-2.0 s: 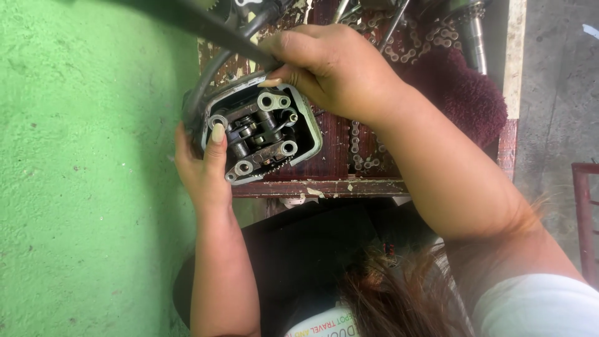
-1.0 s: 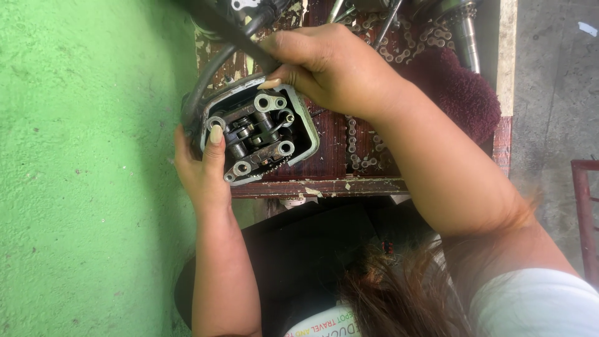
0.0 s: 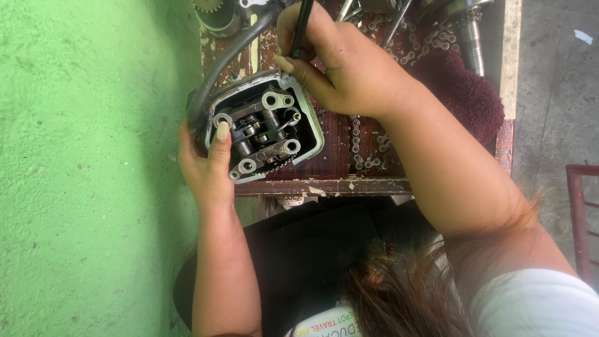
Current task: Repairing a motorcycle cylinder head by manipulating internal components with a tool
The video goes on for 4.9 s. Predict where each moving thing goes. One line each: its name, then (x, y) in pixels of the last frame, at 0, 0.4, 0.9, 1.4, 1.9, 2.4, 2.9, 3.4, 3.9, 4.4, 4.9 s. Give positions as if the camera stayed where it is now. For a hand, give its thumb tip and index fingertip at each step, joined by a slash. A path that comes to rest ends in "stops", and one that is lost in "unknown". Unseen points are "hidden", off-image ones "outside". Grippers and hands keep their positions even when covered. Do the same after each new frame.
long black strip tool: (304, 17) (230, 38) (263, 28) (266, 30) (258, 25) (244, 27) (212, 76) (217, 104) (318, 60) (282, 95) (276, 28)
right hand: (286, 67)/(287, 41) (289, 89)/(271, 64) (281, 88)/(275, 57) (278, 88)/(282, 63) (282, 84)/(281, 54) (283, 83)/(273, 60) (280, 91)/(281, 71) (284, 96)/(281, 83) (290, 86)/(289, 77) (291, 84)/(281, 74) (288, 81)/(278, 54)

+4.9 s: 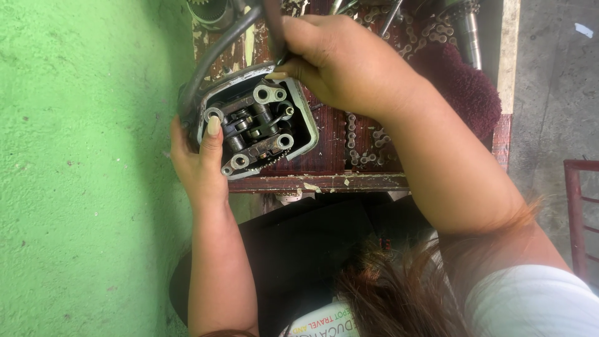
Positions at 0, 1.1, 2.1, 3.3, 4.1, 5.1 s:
long black strip tool: (272, 19) (199, 92) (275, 96) (178, 82) (273, 14) (261, 57)
right hand: (285, 75)/(275, 47) (284, 86)/(269, 65) (276, 84)/(276, 68) (273, 80)/(265, 62) (274, 57)/(287, 38) (267, 81)/(264, 67)

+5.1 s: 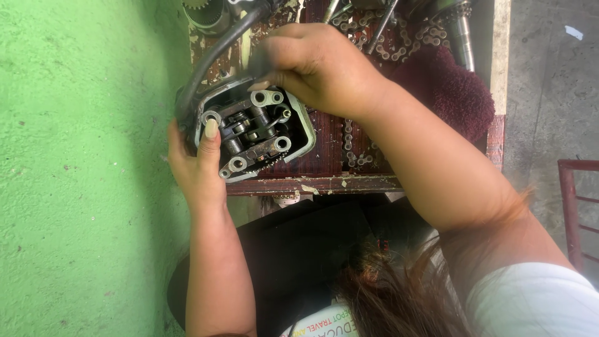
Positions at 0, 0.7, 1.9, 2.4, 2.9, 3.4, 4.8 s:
motorcycle cylinder head: (253, 126) (255, 122) (251, 126) (249, 125) (250, 123) (252, 123) (259, 111)
long black strip tool: (259, 61) (286, 6) outside outside outside (333, 27) (383, 15)
left hand: (214, 126)/(196, 105) (220, 123)/(201, 105) (237, 119)/(206, 109) (238, 118)/(207, 109) (237, 116)/(207, 108) (238, 116)/(207, 107) (279, 155)/(192, 103)
right hand: (265, 84)/(262, 70) (270, 32)/(283, 14) (281, 35)/(280, 51) (281, 35)/(279, 48) (282, 42)/(279, 52) (279, 48)/(276, 54) (307, 31)/(287, 30)

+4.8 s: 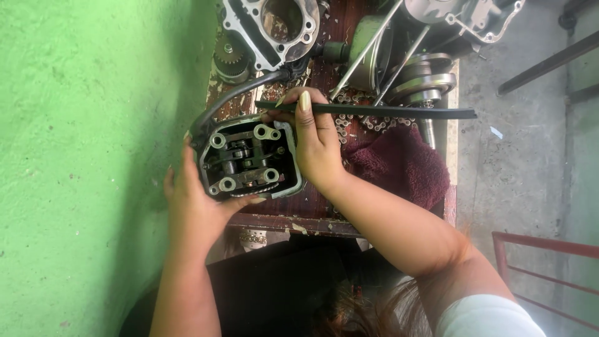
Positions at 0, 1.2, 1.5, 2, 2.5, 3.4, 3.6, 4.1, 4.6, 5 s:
motorcycle cylinder head: (248, 157) (237, 147) (237, 151) (239, 143) (237, 136) (242, 136) (239, 138) (232, 177) (257, 170) (263, 163)
long black strip tool: (367, 110) (369, 142) (368, 160) (366, 199) stops
black breather hose with metal pipe: (284, 73) (284, 73) (284, 73) (284, 73) (284, 73) (280, 57) (281, 58) (307, 131) (367, 161) (363, 199)
left hand: (258, 199)/(188, 141) (258, 160)/(179, 118) (255, 157)/(185, 122) (253, 155)/(187, 122) (254, 152)/(189, 115) (255, 143)/(191, 110) (248, 142)/(187, 109) (180, 158)/(164, 113) (273, 206)/(203, 122) (250, 185)/(192, 129)
right hand: (303, 104)/(286, 99) (384, 156)/(394, 142) (302, 78)/(297, 53) (302, 56)/(278, 35) outside outside outside outside (439, 153)/(459, 162) (438, 207)/(453, 224)

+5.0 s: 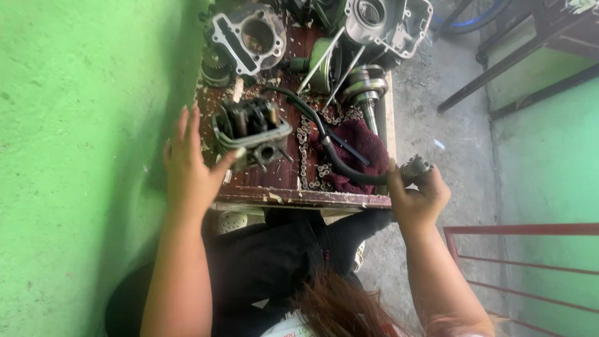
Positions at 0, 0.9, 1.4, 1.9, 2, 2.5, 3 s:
motorcycle cylinder head: (252, 133) (244, 148) (245, 151) (229, 160) (231, 159) (221, 155) (226, 140)
long black strip tool: (343, 143) (343, 143) (343, 143) (343, 143) (343, 143) (343, 143) (309, 115)
black breather hose with metal pipe: (329, 150) (312, 194) (312, 196) (268, 220) (250, 226) (277, 213) (277, 213)
left hand: (242, 151)/(197, 106) (239, 148)/(207, 117) (239, 148)/(212, 119) (203, 144)/(196, 113) (195, 131)/(196, 117) (189, 140)/(193, 128) (195, 138)/(184, 125)
right hand: (392, 162)/(405, 174) (385, 251)/(371, 231) (321, 244)/(331, 236) (240, 274)/(249, 281) (216, 271)/(227, 287) (333, 152)/(333, 142) (326, 143)/(339, 129)

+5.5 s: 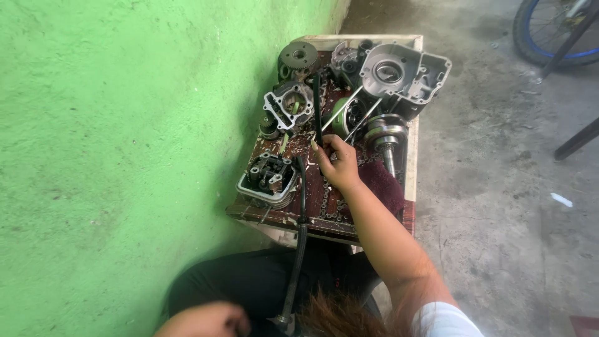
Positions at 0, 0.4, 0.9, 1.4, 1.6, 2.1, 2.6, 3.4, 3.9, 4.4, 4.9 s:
motorcycle cylinder head: (269, 179) (269, 179) (269, 179) (269, 179) (269, 179) (269, 179) (252, 169) (260, 163) stops
long black strip tool: (317, 112) (360, 128) (455, 169) (447, 173) (456, 169) (322, 153) (315, 142) (299, 137) (296, 138) (289, 138) (295, 141)
right hand: (314, 145)/(322, 144) (357, 161)/(363, 159) (447, 188)/(452, 186) (445, 191)/(451, 188) (448, 183)/(451, 179) (311, 172)/(315, 166) (294, 182)/(300, 176) (288, 175)/(290, 168) (286, 180)/(287, 169) (283, 183)/(284, 174) (283, 184)/(285, 178)

